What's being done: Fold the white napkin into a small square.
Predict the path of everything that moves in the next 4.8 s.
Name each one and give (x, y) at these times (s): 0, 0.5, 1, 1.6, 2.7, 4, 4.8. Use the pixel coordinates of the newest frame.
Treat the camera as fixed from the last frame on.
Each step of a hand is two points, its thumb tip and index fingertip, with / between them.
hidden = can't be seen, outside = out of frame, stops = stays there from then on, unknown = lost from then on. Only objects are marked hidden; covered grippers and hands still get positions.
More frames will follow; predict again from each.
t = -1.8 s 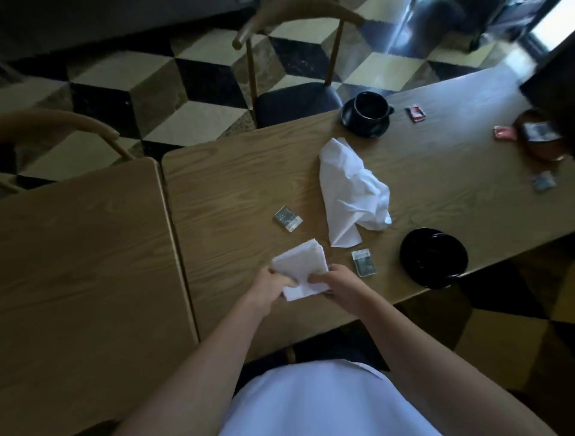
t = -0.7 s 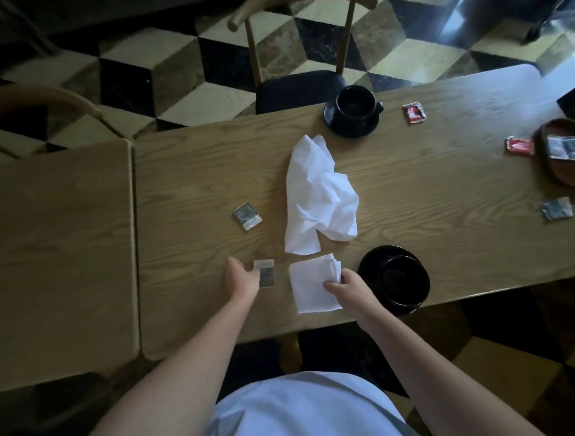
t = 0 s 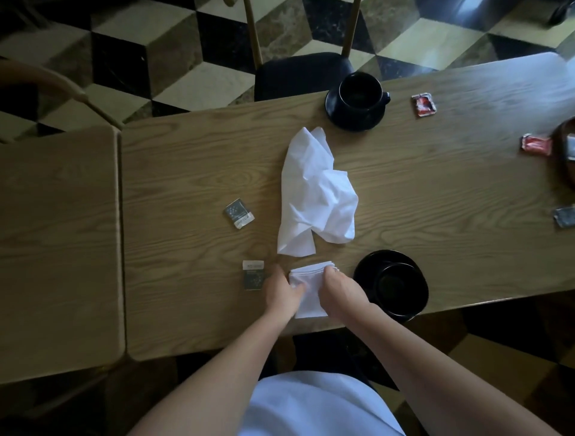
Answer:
white cloth napkin: (315, 192) (313, 186) (258, 158) (210, 236) (139, 219) (184, 185) (204, 203)
left hand: (304, 282)/(288, 276) (288, 187)/(292, 189) (209, 63)/(218, 69) unknown
right hand: (329, 287)/(328, 281) (317, 212)/(340, 183) (186, 199)/(222, 142) outside/(41, 82) outside (260, 213)/(253, 214) (295, 233)/(287, 237)

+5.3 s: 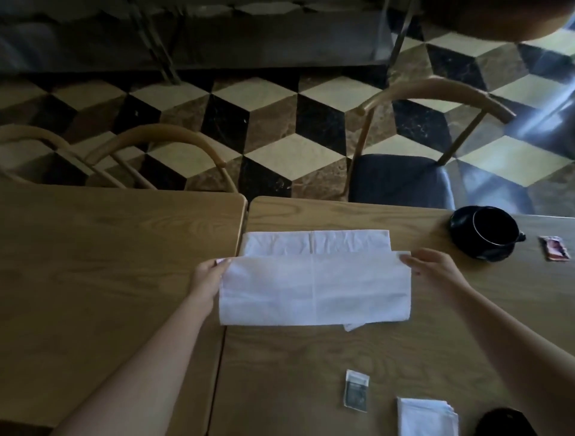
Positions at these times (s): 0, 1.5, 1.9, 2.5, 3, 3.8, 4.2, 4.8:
white cloth napkin: (314, 283) (319, 360) (325, 330) (329, 303) stops
left hand: (231, 263)/(234, 265) (216, 426)/(213, 423) (234, 301)/(233, 303) (253, 255)/(251, 258) (255, 256)/(251, 260) (303, 327)/(299, 337) (252, 326)/(251, 335) (250, 339)/(255, 335)
right hand: (399, 258)/(405, 268) outside (439, 351)/(440, 359) (411, 277)/(410, 283) (409, 276)/(411, 283) (325, 340)/(316, 340) (402, 352)/(398, 353) (396, 288)/(395, 276)

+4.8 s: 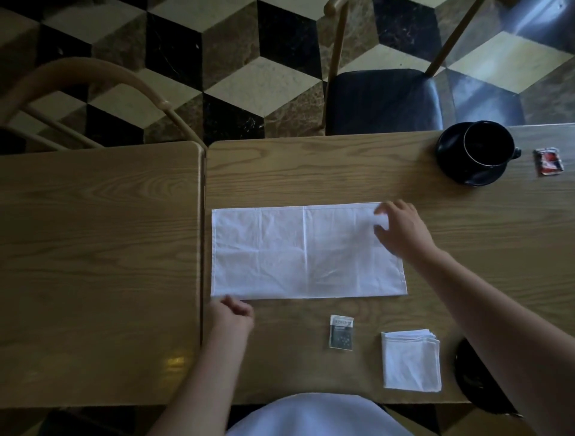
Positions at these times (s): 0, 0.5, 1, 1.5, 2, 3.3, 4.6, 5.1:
white cloth napkin: (306, 252) (304, 255) (264, 188) (278, 202) (285, 276) (282, 222) stops
left hand: (228, 300)/(231, 297) (361, 294)/(360, 311) (226, 193)/(250, 185) (223, 205)/(229, 182) (251, 353)/(250, 338) (237, 186)/(232, 195) (235, 262)/(231, 265) (241, 257)/(241, 258)
right hand: (378, 229)/(378, 215) (341, 254)/(346, 250) (293, 141)/(286, 141) (344, 188)/(330, 190) (331, 356)/(332, 363) (315, 179)/(325, 188) (323, 256)/(321, 250) (319, 249)/(321, 258)

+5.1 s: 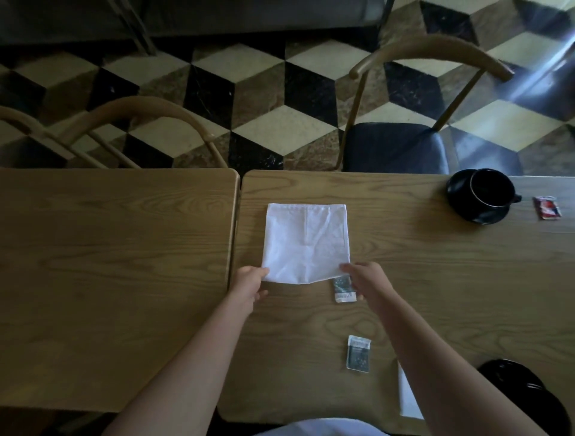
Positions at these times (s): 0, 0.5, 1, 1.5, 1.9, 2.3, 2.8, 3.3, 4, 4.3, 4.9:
white cloth napkin: (306, 244) (311, 309) (309, 293) (309, 286) (311, 283) (309, 280) (310, 285) (308, 288) (316, 253) (311, 292) (310, 268)
left hand: (268, 271)/(267, 272) (268, 344)/(261, 337) (254, 303)/(266, 304) (266, 267)/(267, 273) (274, 271)/(272, 276) (298, 298)/(302, 298) (275, 286)/(279, 289) (328, 311)/(338, 322) (305, 273)/(305, 260) (301, 328)/(294, 320) (287, 268)/(297, 278)
right hand: (341, 269)/(342, 277) (351, 349)/(355, 353) (353, 298)/(350, 303) (346, 266)/(346, 273) (346, 267)/(351, 271) (299, 304)/(301, 308) (339, 303)/(334, 306) (328, 272)/(331, 265) (333, 263)/(343, 272) (329, 333)/(332, 334) (334, 256)/(329, 267)

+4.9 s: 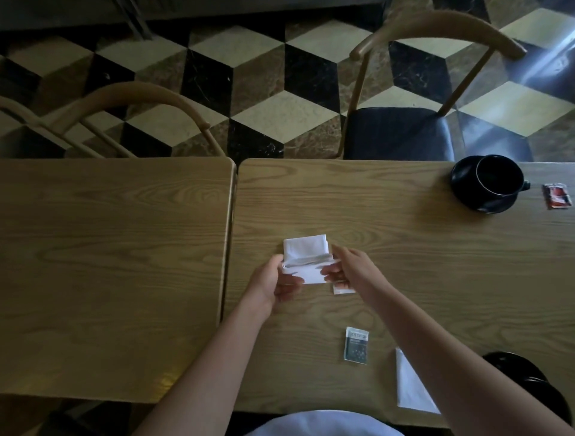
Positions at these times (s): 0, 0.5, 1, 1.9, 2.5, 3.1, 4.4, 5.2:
white cloth napkin: (307, 260) (305, 252) (304, 248) (304, 254) (371, 252) outside outside (563, 192)
left hand: (284, 259)/(294, 270) (282, 238)/(287, 243) (311, 273)/(305, 263) (281, 261)/(275, 257) (366, 266)/(366, 255) outside outside (566, 193)/(554, 177)
right hand: (332, 247)/(326, 258) (319, 230)/(318, 236) (311, 266)/(312, 253) (321, 253)/(333, 246) (388, 247)/(370, 247) outside outside outside

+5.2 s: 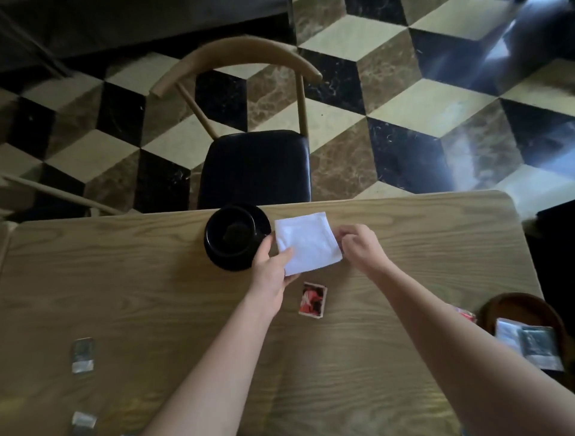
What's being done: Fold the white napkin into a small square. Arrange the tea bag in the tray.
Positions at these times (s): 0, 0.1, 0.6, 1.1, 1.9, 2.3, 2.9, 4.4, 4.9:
white cloth napkin: (307, 243) (312, 236) (310, 231) (306, 233) stops
gray-green tea bag packet: (83, 424) (83, 424) (83, 424) (83, 424) (83, 424) (83, 424) (86, 424) outside outside
gray-green tea bag packet: (83, 355) (83, 355) (83, 355) (83, 355) (83, 355) (83, 355) (84, 352) outside outside
left hand: (294, 249)/(287, 229) (299, 242)/(293, 224) (295, 253)/(291, 252) (286, 252)/(285, 255) outside outside (81, 424)/(74, 430) outside outside
right hand: (348, 244)/(335, 248) (335, 229)/(326, 239) (327, 232)/(330, 229) (324, 232)/(338, 226) outside (80, 413)/(88, 421) (83, 352)/(106, 346) outside outside

